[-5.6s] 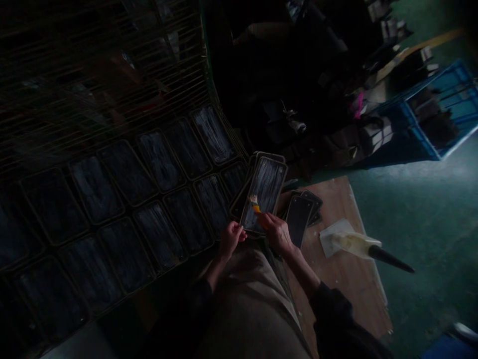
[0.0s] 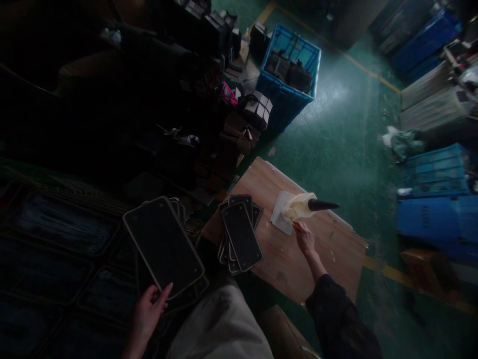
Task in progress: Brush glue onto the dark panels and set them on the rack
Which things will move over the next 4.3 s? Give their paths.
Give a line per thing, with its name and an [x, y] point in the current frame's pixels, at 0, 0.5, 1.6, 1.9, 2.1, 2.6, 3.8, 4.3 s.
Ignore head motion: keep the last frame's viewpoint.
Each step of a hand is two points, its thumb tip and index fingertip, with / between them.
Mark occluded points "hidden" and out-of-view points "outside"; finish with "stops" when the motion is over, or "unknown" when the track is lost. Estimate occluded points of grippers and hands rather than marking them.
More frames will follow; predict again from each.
orange-handled glue brush: [296, 223] [300, 220] [306, 230] [292, 223] [286, 224] [140, 241] [125, 241] [141, 311]
dark rounded rectangular panel: [164, 247] [163, 248] [164, 248] [163, 249] [164, 248] [153, 258] [152, 257] [147, 258]
left hand: [173, 285]/[164, 296] [174, 286]/[165, 295] [171, 286]/[164, 296] [170, 286]/[163, 297] [166, 288]/[160, 297] [148, 300]/[150, 303] [151, 298]/[151, 304] [147, 302]/[149, 305]
right hand: [294, 226]/[293, 223] [305, 219]/[302, 219] [310, 227]/[308, 226] [293, 225]/[292, 222] [288, 229]/[287, 224] [163, 254]/[149, 246] [139, 251]/[135, 244] [152, 314]/[151, 311]

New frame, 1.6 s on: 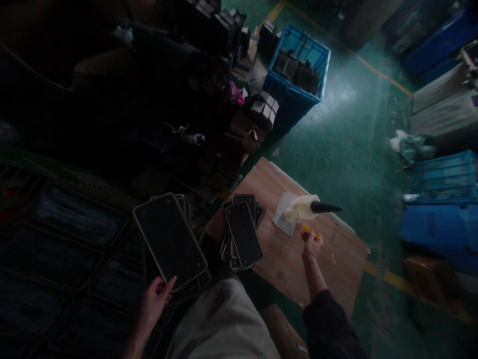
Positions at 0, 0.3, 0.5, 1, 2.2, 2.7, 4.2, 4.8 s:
orange-handled glue brush: [308, 231] [294, 224] [288, 225] [150, 235] [136, 234] [148, 300] [159, 290] [139, 218]
dark rounded rectangular panel: [170, 242] [169, 244] [170, 243] [160, 251] [158, 250] [154, 251] [156, 249] [159, 248]
left hand: [176, 279]/[169, 288] [175, 279]/[168, 289] [171, 280]/[165, 289] [154, 290]/[155, 294] [156, 289]/[156, 294] [153, 293]/[155, 296] [151, 295]/[155, 295] [153, 293]/[157, 291]
right hand: [312, 229]/[309, 228] [295, 226]/[294, 223] [290, 230]/[289, 225] [171, 247]/[158, 240] [148, 244]/[144, 237] [159, 304]/[157, 301] [172, 287]/[167, 285] [151, 229]/[147, 224]

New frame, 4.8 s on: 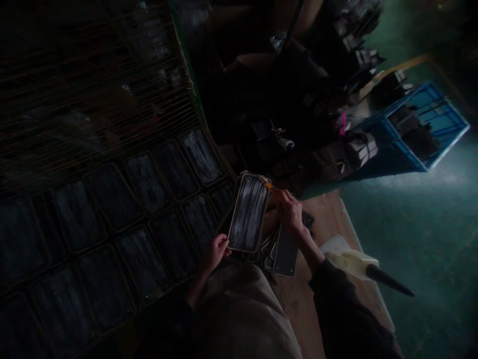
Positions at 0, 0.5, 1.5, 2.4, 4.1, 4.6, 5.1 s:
orange-handled glue brush: [269, 186] [259, 188] [265, 214] [259, 188] hidden hidden [262, 221]
dark rounded rectangular panel: [249, 212] [249, 213] [249, 213] [249, 214] [35, 210] [66, 213] [65, 215]
left hand: [231, 240]/[229, 240] [230, 241]/[228, 240] [231, 241]/[229, 239] [233, 244]/[229, 240] outside [53, 248]/[44, 253] [46, 251]/[37, 261]
right hand: [275, 199]/[269, 193] [267, 201]/[262, 197] [274, 230]/[268, 226] [266, 200]/[262, 193] unknown

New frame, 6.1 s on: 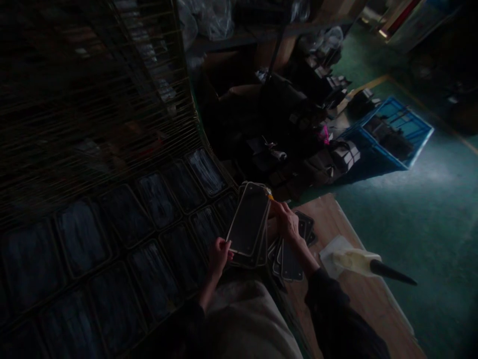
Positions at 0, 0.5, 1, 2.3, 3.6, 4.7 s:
orange-handled glue brush: [270, 197] [256, 247] [263, 205] [251, 195] [264, 224] [266, 210]
right hand: [276, 210]/[271, 202] [262, 262]/[258, 259] [272, 209]/[267, 206] [257, 205]/[253, 201] [274, 230]/[269, 227] [277, 221]/[271, 219]

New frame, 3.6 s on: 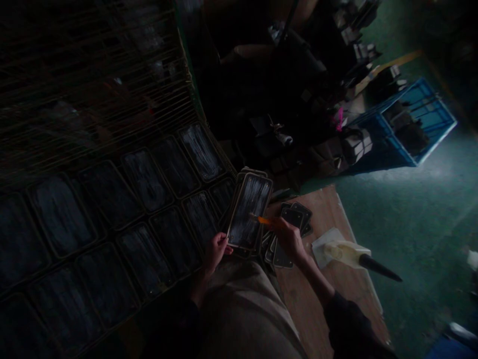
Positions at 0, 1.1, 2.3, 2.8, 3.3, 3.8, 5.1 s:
orange-handled glue brush: [262, 219] [266, 205] [267, 251] [268, 234] [268, 220] [266, 220] [350, 281]
dark rounded rectangular panel: [249, 211] [248, 211] [251, 214] [267, 208] [134, 180] [121, 192] [169, 167]
dark rounded rectangular panel: hidden hidden hidden [231, 233] [231, 233] [231, 233] [259, 232]
left hand: [230, 237]/[228, 238] [233, 237]/[229, 237] [230, 244]/[229, 240] [224, 229]/[233, 214] [69, 227]/[73, 213] [95, 230]/[96, 225] [232, 255]/[223, 249]
right hand: [273, 227]/[268, 223] [277, 218]/[270, 215] [281, 258]/[276, 253] [257, 239]/[255, 239] [250, 234]/[253, 221] [249, 233]/[254, 220] [357, 287]/[347, 276]

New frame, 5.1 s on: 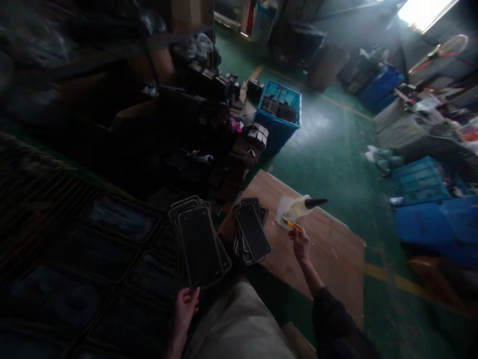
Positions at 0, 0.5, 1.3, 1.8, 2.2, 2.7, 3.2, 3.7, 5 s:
orange-handled glue brush: [294, 226] [298, 212] [299, 215] [303, 216] [306, 225] [304, 225] [219, 221] [194, 218] [193, 283]
dark rounded rectangular panel: [200, 246] [205, 241] [208, 240] [208, 240] [209, 240] [208, 240] [196, 248] [182, 252] [174, 252]
left hand: [201, 286]/[192, 289] [205, 286]/[192, 292] [205, 283]/[196, 289] [205, 284]/[197, 291] [204, 284]/[198, 290] [203, 278]/[196, 287] [195, 285]/[188, 288] [190, 283]/[188, 289] [186, 285]/[187, 289]
right hand: [296, 227]/[293, 224] [300, 212]/[297, 214] [300, 219]/[298, 217] [309, 215]/[304, 215] [313, 222]/[309, 223] [310, 222]/[308, 223] [230, 225]/[228, 221] [201, 225]/[199, 223] [201, 283]/[201, 284]

